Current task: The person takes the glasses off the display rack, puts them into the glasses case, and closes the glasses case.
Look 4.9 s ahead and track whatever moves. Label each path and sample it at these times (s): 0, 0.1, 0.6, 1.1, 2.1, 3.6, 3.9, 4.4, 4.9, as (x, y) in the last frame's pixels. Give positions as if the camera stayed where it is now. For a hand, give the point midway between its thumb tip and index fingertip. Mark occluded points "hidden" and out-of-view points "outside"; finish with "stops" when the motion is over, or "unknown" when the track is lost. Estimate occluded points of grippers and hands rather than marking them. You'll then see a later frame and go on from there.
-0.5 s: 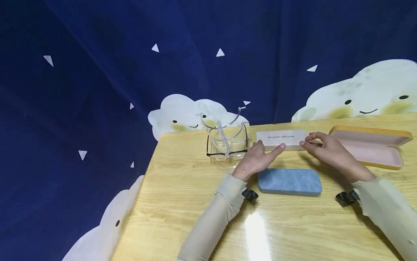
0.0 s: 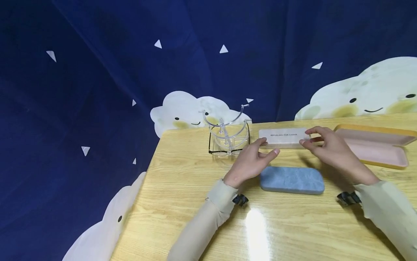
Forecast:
black half-rim glasses: (229, 151) (229, 151) (229, 151) (229, 151) (230, 151) (252, 173) (258, 170) (269, 165) (289, 157)
left hand: (275, 144) (271, 146) (239, 149) (212, 143) (214, 148) (230, 171) (237, 167) (248, 160) (266, 151)
right hand: (302, 138) (297, 138) (274, 144) (254, 144) (251, 142) (277, 167) (284, 166) (296, 162) (317, 158)

